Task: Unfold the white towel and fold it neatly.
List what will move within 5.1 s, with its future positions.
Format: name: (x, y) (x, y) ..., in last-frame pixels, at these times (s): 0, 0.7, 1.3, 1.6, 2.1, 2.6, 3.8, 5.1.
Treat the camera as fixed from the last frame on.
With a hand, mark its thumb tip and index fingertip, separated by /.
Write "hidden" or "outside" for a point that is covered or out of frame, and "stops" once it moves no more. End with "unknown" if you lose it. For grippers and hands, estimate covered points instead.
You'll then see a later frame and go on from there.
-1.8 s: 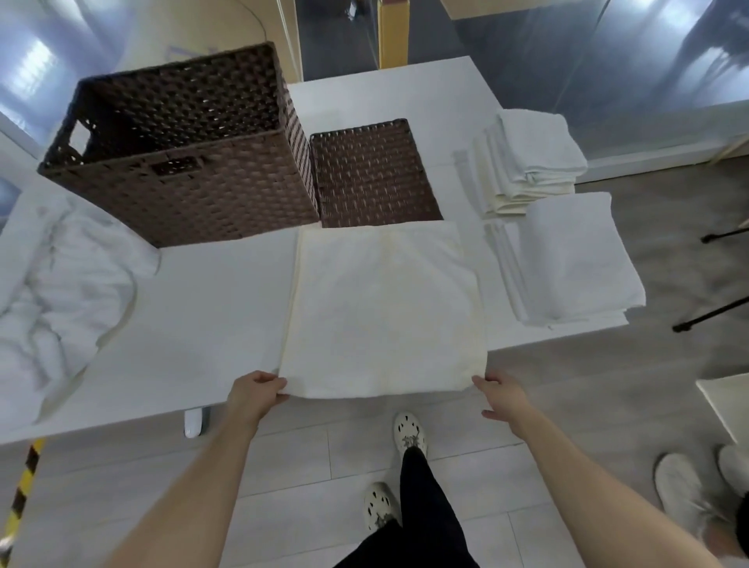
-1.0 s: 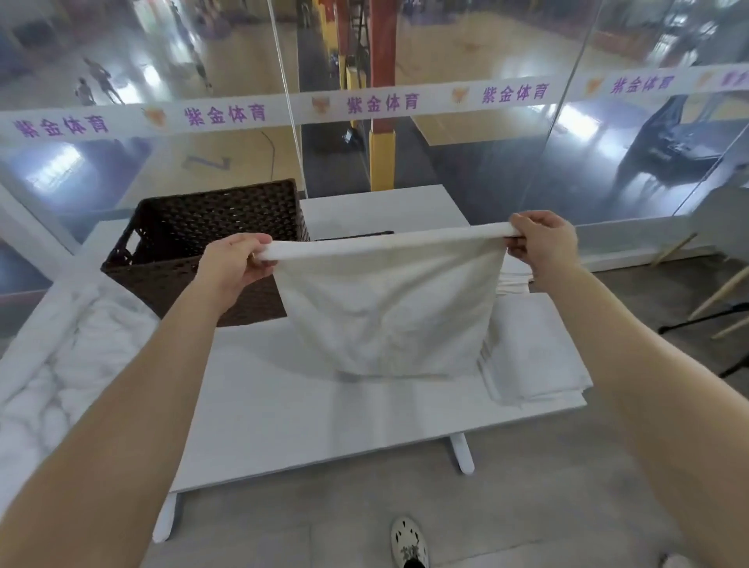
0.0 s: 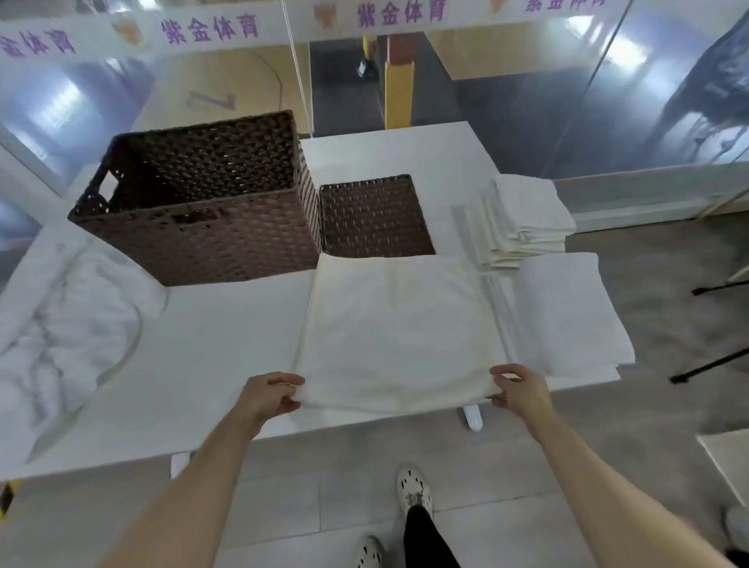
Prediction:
cream-white towel: (400, 334) (390, 342) (391, 349) (391, 357) (387, 357) (390, 355) (389, 336) (390, 361)
left hand: (289, 397)/(300, 388) (287, 350)/(289, 349) (306, 321)/(303, 317) (324, 306)/(320, 298) (309, 312)/(308, 309) (326, 338)/(323, 330) (310, 314)/(308, 307) (328, 335)/(330, 328)
right hand: (498, 385)/(490, 380) (498, 355)/(501, 361) (477, 322)/(472, 319) (464, 314)/(462, 304) (460, 303)/(459, 301) (450, 330)/(451, 324) (459, 293)/(463, 286) (450, 337)/(450, 311)

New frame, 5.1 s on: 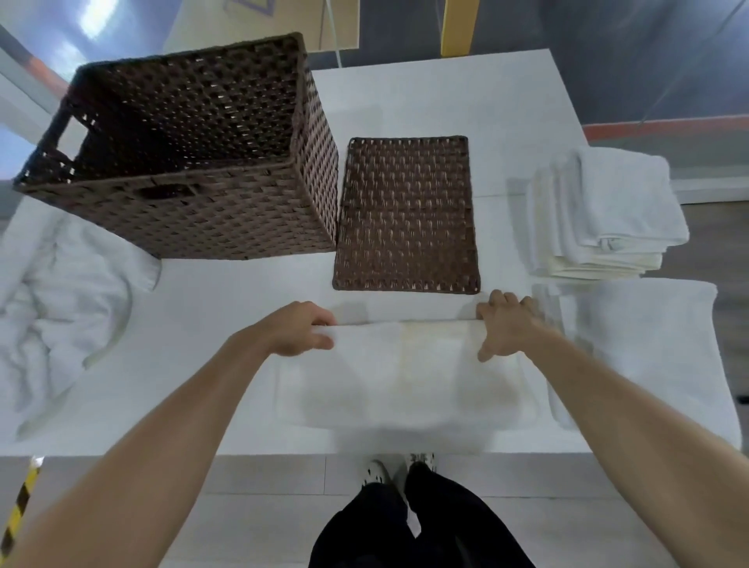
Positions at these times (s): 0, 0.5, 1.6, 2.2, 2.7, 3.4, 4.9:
cream-white towel: (404, 375) (381, 306) (372, 367) (370, 369) (367, 367) (417, 366) (437, 354)
left hand: (331, 342)/(334, 333) (273, 305)/(283, 292) (316, 328)/(314, 298) (289, 325)/(277, 324) (290, 328)/(279, 323) (373, 321)/(371, 310) (427, 351)/(434, 302)
right hand: (481, 357)/(486, 321) (491, 305)/(481, 295) (410, 352)/(422, 317) (396, 400)/(394, 362) (433, 384)/(430, 367) (431, 349)/(461, 374) (459, 357)/(471, 322)

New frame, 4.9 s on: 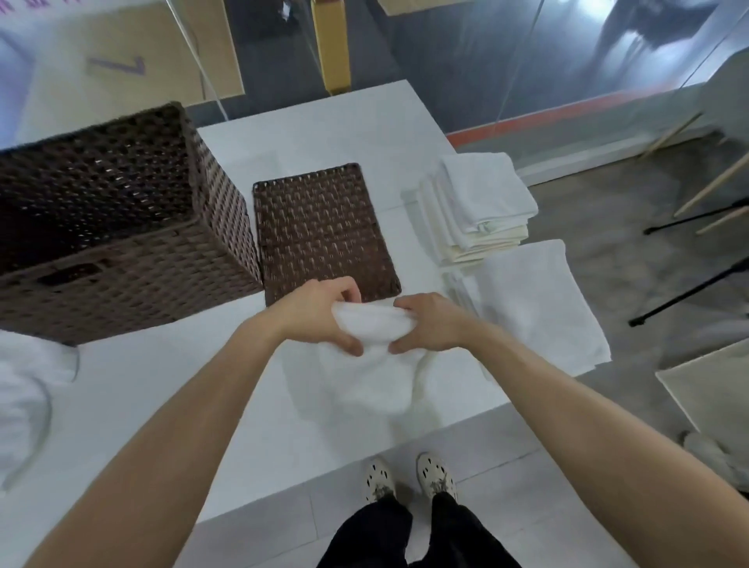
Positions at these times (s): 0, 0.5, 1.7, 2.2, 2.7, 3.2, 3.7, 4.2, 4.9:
cream-white towel: (374, 354) (384, 303) (410, 361) (415, 381) stops
stack of small folded towels: (480, 204) (480, 204) (480, 204) (480, 204) (475, 208) (481, 207) (497, 139) (412, 261) (448, 312)
left hand: (362, 351)/(358, 308) (381, 278)/(385, 252) (411, 388)/(374, 330) (424, 263)/(389, 264) (460, 177)/(411, 208) (473, 191)/(462, 204) (488, 114)/(452, 142) (386, 246)/(387, 251) (439, 349)/(398, 247)
right hand: (391, 349)/(396, 317) (409, 292)/(413, 263) (451, 356)/(462, 331) (507, 222)/(515, 233) (502, 179)/(506, 204) (505, 191)/(494, 210) (526, 121)/(511, 138) (448, 239)/(447, 248) (481, 355)/(459, 317)

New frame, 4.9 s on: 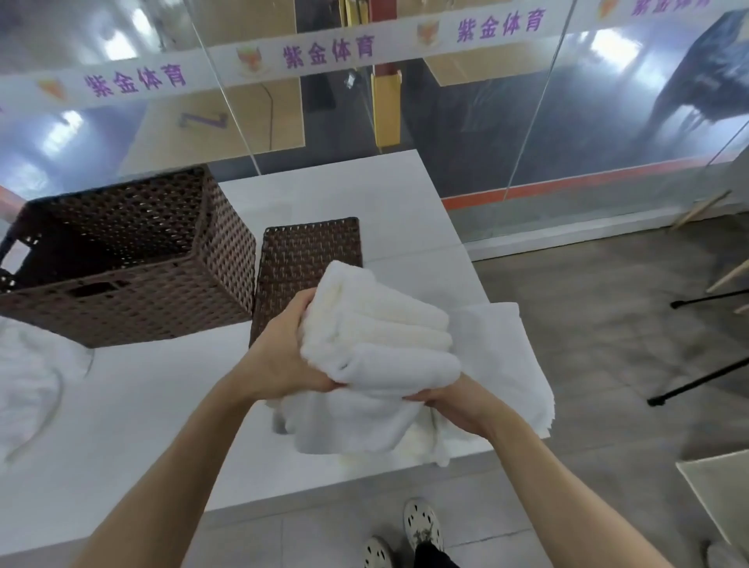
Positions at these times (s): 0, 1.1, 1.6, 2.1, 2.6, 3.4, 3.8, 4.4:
stack of small folded towels: (372, 357) (369, 375) (357, 374) (348, 418) (377, 400) (379, 383) stops
left hand: (345, 387)/(331, 295) (363, 416)/(357, 328) (306, 387)/(312, 314) (309, 393)/(321, 396) (351, 373)/(304, 339) (377, 376)/(368, 334) (325, 351)/(326, 327) (12, 460)/(9, 448)
right hand: (398, 401)/(393, 364) (382, 281)/(379, 310) (426, 269)/(385, 312) (386, 377)/(383, 389) (409, 359)/(405, 375) (390, 381)/(392, 343) (367, 354)/(373, 331) (124, 403)/(137, 384)

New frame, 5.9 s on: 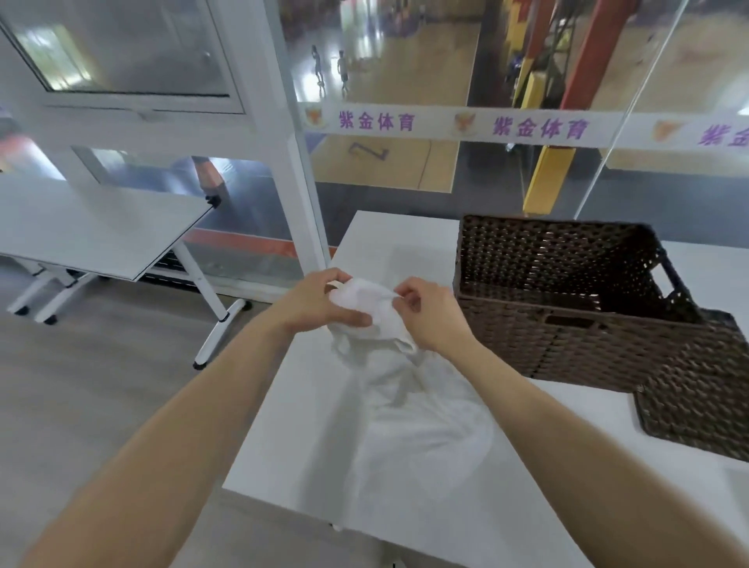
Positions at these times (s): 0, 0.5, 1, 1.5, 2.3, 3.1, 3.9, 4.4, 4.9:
white towel: (392, 369) (387, 295) (386, 280) (400, 216) (370, 349) (337, 393) (345, 378) (347, 428) (358, 364)
left hand: (366, 319)/(354, 291) (348, 216)/(330, 212) (316, 153)/(322, 152) (306, 73)/(315, 78) (272, 354)/(279, 356) (180, 451)/(176, 428) (226, 317)/(228, 302) (256, 432)/(248, 435) (242, 348)/(244, 349)
right hand: (396, 299)/(398, 291) (421, 231)/(419, 206) (396, 226)/(419, 212) (477, 74)/(475, 80) (414, 418)/(393, 403) (356, 490)/(352, 501) (382, 328)/(410, 313) (389, 439)/(420, 437) (403, 358)/(419, 358)

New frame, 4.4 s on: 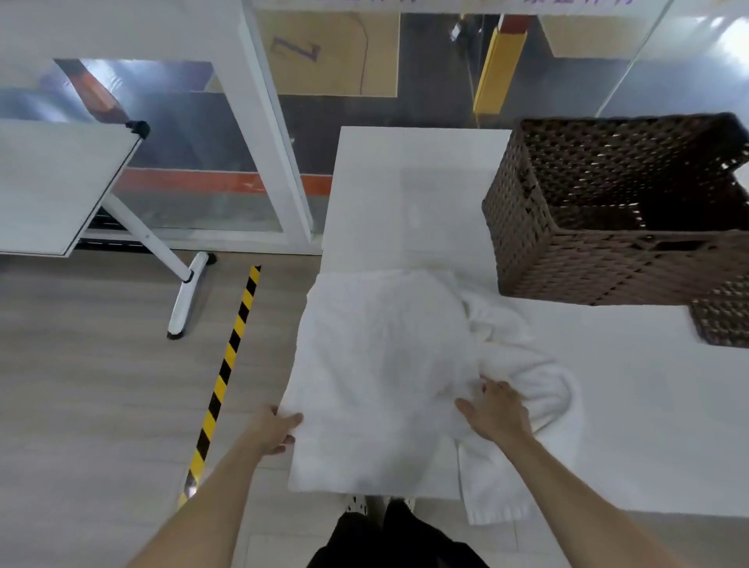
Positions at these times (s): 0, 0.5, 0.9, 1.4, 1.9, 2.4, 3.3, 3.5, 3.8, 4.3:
white towel: (380, 381) (382, 326) (398, 244) (445, 176) (418, 396) (411, 409) (402, 359) stops
left hand: (303, 417)/(291, 421) (272, 332)/(273, 332) (235, 146)/(234, 157) (268, 70)/(266, 84) (290, 444)/(274, 429) (285, 438)/(273, 447) (305, 346)/(302, 348) (310, 342)/(301, 342) (332, 355)/(337, 314) (332, 352)/(317, 345)
right hand: (458, 398)/(485, 387) (488, 316)/(505, 312) (560, 198)/(584, 160) (640, 158)/(637, 148) (545, 453)/(542, 435) (542, 442)/(543, 444) (483, 303)/(484, 306) (478, 317)/(474, 302) (440, 332)/(423, 301) (460, 330)/(463, 315)

